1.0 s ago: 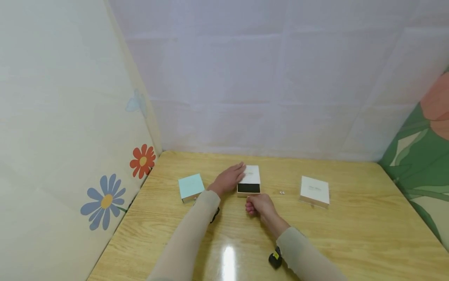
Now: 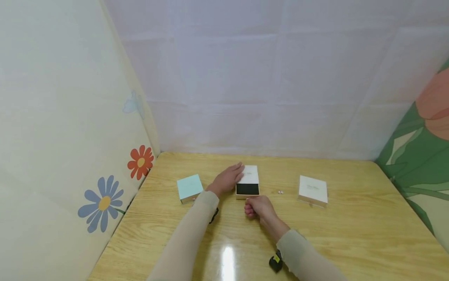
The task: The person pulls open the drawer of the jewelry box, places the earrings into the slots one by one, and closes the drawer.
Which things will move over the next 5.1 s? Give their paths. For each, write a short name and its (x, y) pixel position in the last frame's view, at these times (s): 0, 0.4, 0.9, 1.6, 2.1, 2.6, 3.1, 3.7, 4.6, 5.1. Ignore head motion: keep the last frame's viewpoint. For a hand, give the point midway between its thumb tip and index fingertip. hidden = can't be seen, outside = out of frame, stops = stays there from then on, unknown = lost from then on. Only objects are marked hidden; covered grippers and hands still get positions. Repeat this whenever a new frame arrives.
right hand: (250, 205) (250, 206) (250, 206) (249, 206) (249, 206) (249, 207) (249, 207) (247, 212) (266, 196) (280, 194)

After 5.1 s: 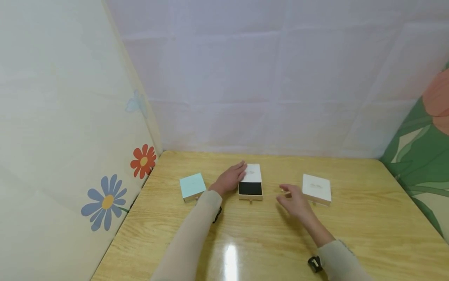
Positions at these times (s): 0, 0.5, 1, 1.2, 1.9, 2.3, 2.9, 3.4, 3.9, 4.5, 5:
small stud earring: (283, 190) (283, 190) (283, 190) (283, 190) (282, 190) (281, 191) (275, 191) (265, 190) (256, 189) stops
right hand: (283, 193) (288, 195) (288, 194) (287, 193) (286, 193) (285, 194) (279, 195) (268, 193) (260, 191) stops

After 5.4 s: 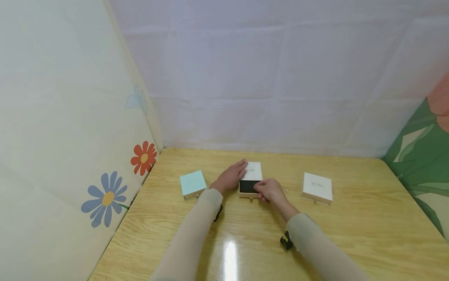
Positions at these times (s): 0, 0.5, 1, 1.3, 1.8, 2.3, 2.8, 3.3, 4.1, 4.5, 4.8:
right hand: (259, 190) (259, 189) (259, 187) (259, 187) (260, 188) (259, 188) (260, 188) (261, 187) (267, 182) (276, 184) (282, 184)

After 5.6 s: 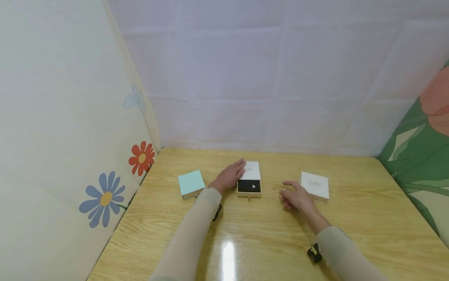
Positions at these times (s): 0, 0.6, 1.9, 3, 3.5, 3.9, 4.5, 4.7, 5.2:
small stud earring: (284, 189) (284, 189) (284, 189) (275, 187) (266, 187) (257, 186) (250, 186) (249, 186) (246, 186)
right hand: (286, 189) (289, 192) (288, 194) (278, 190) (270, 188) (261, 188) (254, 188) (253, 188) (249, 188)

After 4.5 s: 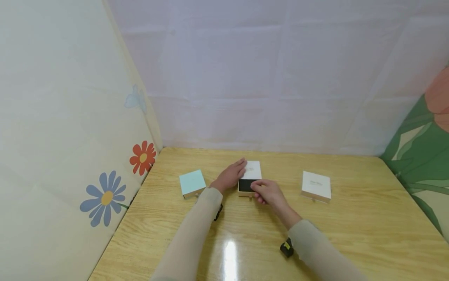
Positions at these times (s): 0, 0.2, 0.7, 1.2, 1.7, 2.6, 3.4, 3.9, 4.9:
right hand: (255, 188) (254, 187) (250, 188) (248, 190) (246, 190) (247, 188) (246, 186) (249, 186) (249, 186)

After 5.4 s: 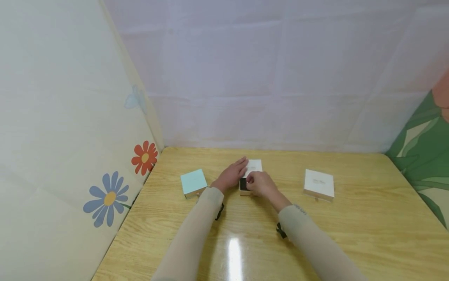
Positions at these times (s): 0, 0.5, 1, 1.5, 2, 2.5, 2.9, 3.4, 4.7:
right hand: (251, 186) (251, 186) (251, 187) (253, 187) (252, 187) (252, 184) (251, 182) (254, 186) (256, 201)

